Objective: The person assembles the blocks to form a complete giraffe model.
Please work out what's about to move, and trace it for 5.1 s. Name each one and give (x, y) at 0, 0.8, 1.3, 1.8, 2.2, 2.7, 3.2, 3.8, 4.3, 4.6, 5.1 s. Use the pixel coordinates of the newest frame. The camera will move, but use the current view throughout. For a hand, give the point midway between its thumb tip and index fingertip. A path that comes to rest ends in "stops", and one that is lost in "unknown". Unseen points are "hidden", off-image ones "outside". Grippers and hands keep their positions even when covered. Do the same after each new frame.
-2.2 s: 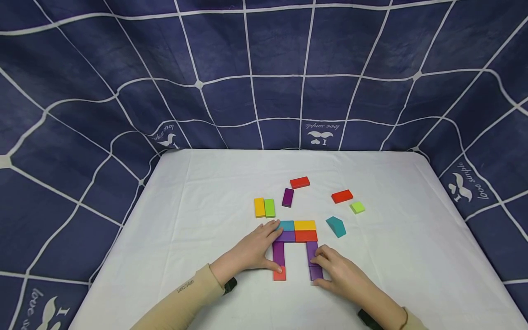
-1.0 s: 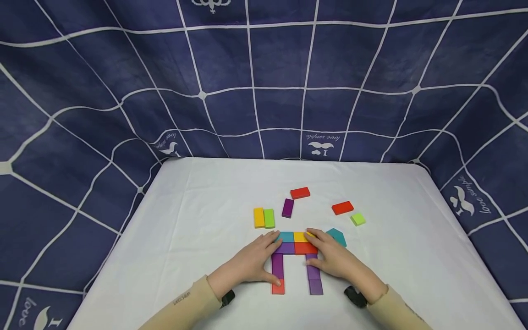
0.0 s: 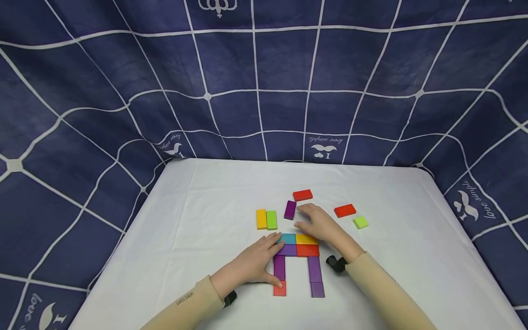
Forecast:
dark purple rectangular block: (290, 210) (290, 211) (309, 215) (330, 235) (324, 237) stops
right hand: (294, 219) (288, 213) (307, 218) (327, 238) (322, 241) (322, 241) (321, 240) (303, 217) (276, 217) stops

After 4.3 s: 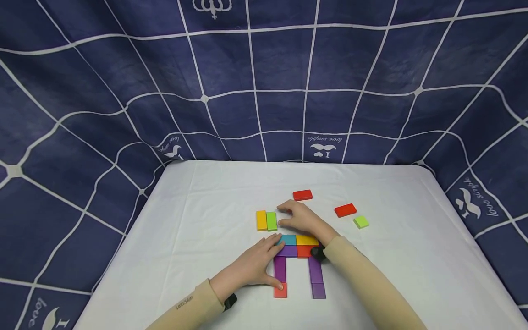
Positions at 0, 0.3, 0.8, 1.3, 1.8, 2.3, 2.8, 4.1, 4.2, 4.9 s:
lime green rectangular block: (271, 221) (272, 221) (275, 219) (292, 212) (321, 210) (323, 211) (325, 216) stops
right hand: (275, 218) (270, 222) (274, 222) (291, 214) (320, 211) (323, 211) (324, 217) (322, 222) stops

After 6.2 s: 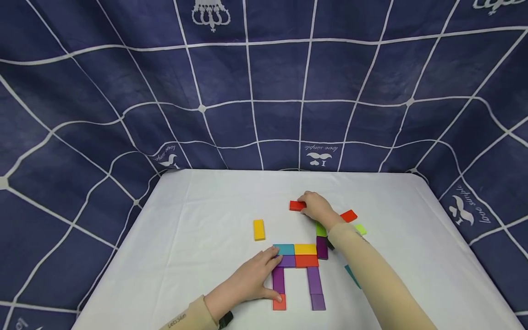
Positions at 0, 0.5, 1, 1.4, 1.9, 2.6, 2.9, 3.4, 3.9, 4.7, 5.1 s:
red rectangular block: (298, 206) (322, 200) (323, 202) (326, 206) (323, 209) stops
right hand: (298, 208) (322, 203) (322, 201) (325, 205) (323, 206) (321, 207) (321, 207) (320, 207) (319, 210) (319, 227) (319, 227)

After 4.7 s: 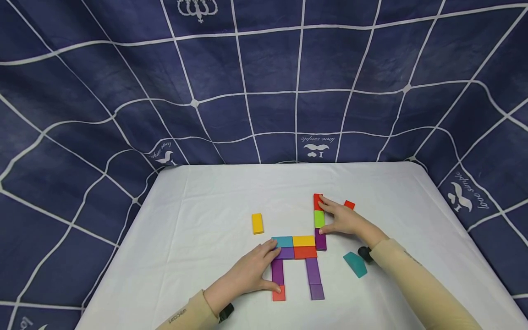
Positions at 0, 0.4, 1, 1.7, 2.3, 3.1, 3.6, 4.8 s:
red rectangular block: (349, 205) (349, 205) (349, 205) (349, 205) (348, 212) (333, 186) (325, 183) (316, 185)
right hand: (316, 219) (316, 220) (315, 220) (316, 219) (344, 207) (333, 189) (324, 185) (314, 190)

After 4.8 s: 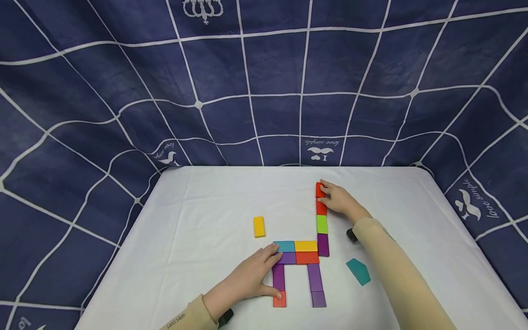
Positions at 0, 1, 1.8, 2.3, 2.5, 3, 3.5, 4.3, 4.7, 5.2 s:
small lime green square block: (361, 228) (361, 228) (361, 228) (362, 224) (361, 223) (350, 192) (332, 180) (323, 179) (320, 180) (318, 180)
right hand: (318, 193) (318, 194) (354, 211) (361, 229) (361, 227) (351, 194) (335, 180) (322, 181) (319, 182) (318, 182)

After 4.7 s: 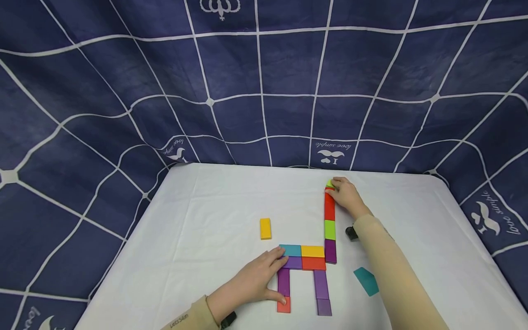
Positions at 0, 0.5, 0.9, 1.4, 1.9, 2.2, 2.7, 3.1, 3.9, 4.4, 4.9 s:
teal pentagon block: (366, 280) (366, 280) (366, 280) (366, 280) (366, 280) (366, 280) (367, 276) (363, 241) (355, 228) (356, 205) (351, 193)
right hand: (329, 185) (328, 186) (328, 186) (330, 185) (350, 225) (360, 269) (363, 282) (362, 242) (358, 227) (360, 203) (355, 191)

